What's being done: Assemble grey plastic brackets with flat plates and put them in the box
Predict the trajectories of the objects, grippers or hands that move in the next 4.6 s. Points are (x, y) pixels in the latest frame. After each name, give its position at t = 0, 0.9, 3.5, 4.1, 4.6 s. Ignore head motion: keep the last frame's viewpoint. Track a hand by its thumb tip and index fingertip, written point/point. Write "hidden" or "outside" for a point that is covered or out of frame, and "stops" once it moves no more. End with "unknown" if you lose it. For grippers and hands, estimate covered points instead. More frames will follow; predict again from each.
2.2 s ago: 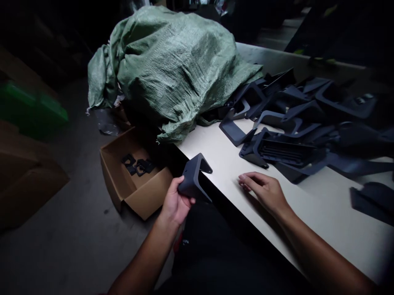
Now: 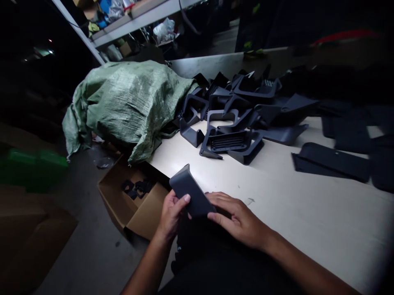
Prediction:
grey plastic bracket with plate: (191, 195) (137, 195) hidden hidden hidden
grey plastic bracket: hidden hidden (303, 100) (259, 125) (243, 131)
left hand: (191, 195)/(190, 190) (134, 200)/(133, 196) (167, 145)/(165, 147) (212, 163)/(205, 162) (209, 162)/(203, 164)
right hand: (209, 214)/(200, 207) (230, 195)/(226, 187) (335, 101)/(336, 88) (275, 111)/(266, 109) (242, 141)/(254, 115)

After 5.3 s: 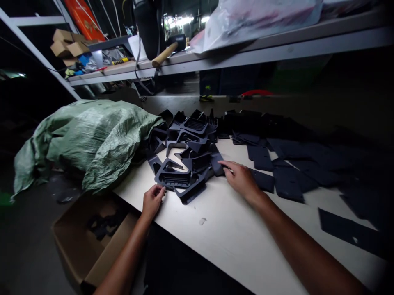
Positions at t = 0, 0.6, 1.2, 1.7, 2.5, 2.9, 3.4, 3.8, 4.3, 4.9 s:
grey plastic bracket: (217, 164) (232, 154) (219, 232) (217, 240) (214, 254) (196, 254) (186, 234) (185, 229) (186, 231) (185, 246)
flat grey plate: (352, 232) (352, 232) (352, 232) (338, 223) (277, 220) (282, 225) (201, 226) (198, 225) (196, 236) (195, 252)
left hand: (165, 187)/(164, 191) (165, 195)/(165, 197) (200, 249)/(210, 234) unknown
right hand: (225, 168)/(217, 162) (243, 158)/(246, 150) (229, 209)/(224, 200) (345, 236)/(331, 207) (273, 229)/(271, 214) (272, 239)/(272, 218) (193, 249)/(198, 219) (188, 246)/(193, 219) (194, 237)/(196, 219) (186, 258)/(189, 247)

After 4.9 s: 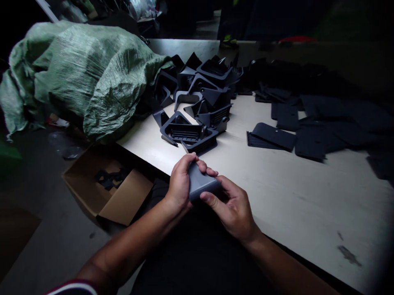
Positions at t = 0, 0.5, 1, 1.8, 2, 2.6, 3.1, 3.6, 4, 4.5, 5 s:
grey plastic bracket: (200, 182) (197, 187) (201, 188) (199, 189) (186, 168) (190, 183) (191, 190) (182, 186) (205, 195) (196, 173) (197, 188)
flat grey plate: (205, 193) (197, 198) (204, 200) (199, 190) (184, 168) (185, 201) (182, 210) (173, 202) (203, 201) (202, 176) (197, 215)
left hand: (197, 153)/(198, 160) (193, 150)/(196, 159) (186, 146)/(189, 152) (188, 171)/(179, 183) (169, 162)/(167, 174) (170, 162)/(183, 174) (195, 170)/(195, 171) (181, 164)/(182, 163) (182, 165)/(186, 171) (178, 166)/(172, 176) (175, 165)/(185, 177)
right hand: (202, 192)/(204, 184) (200, 199)/(201, 186) (221, 187)/(216, 189) (204, 163)/(209, 181) (223, 152)/(222, 156) (187, 205)/(194, 208) (192, 202)/(190, 198) (195, 198)/(190, 191) (212, 179)/(209, 190) (231, 162)/(230, 164) (195, 200)/(192, 199)

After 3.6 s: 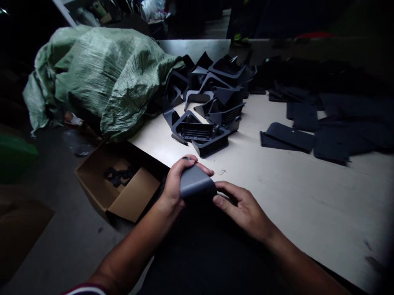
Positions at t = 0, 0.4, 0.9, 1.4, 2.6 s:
grey plastic bracket: (196, 184) (218, 193) (210, 170) (211, 185) (193, 197)
flat grey plate: (199, 194) (220, 195) (211, 171) (206, 200) (196, 202)
left hand: (195, 161)/(196, 160) (194, 162)/(197, 169) (191, 164)/(185, 173) (189, 162)/(199, 174) (179, 166)/(184, 170)
right hand: (210, 196)/(203, 188) (227, 178)/(222, 189) (248, 161)/(244, 162) (210, 197)/(206, 196) (205, 189)/(208, 205)

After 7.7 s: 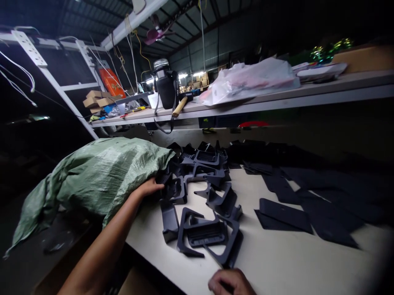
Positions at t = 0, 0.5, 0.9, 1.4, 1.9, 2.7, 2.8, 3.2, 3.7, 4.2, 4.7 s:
grey plastic bracket: hidden (157, 192) (142, 257) (158, 279) outside (197, 280) (195, 283) (195, 274) (190, 264) (189, 260) (200, 259)
flat grey plate: (284, 216) (284, 216) (284, 216) (280, 213) (283, 215) (263, 257) (262, 255) (222, 261) (199, 269) (198, 276) (206, 285)

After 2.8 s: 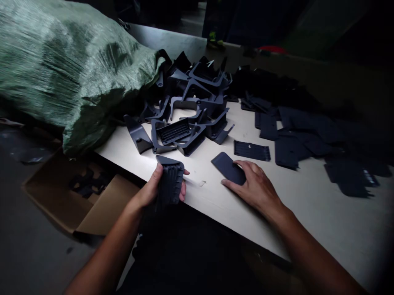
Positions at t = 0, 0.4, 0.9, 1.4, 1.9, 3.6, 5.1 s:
grey plastic bracket: (170, 183) (170, 177) (166, 170) (167, 168) (179, 167) (187, 191) (177, 186)
flat grey plate: (229, 169) (202, 168) (176, 173) (174, 178) (182, 183) (190, 187) (178, 203)
left hand: (159, 162)/(188, 173) (146, 156)/(174, 153) (154, 160)/(179, 154) (158, 163)/(177, 156) (177, 178)/(190, 158) unknown
right hand: (225, 179)/(232, 163) (201, 188)/(204, 164) (174, 189)/(179, 166) (169, 194)/(175, 168) (185, 171)/(183, 168) (190, 167)/(199, 185) (179, 199)/(179, 200)

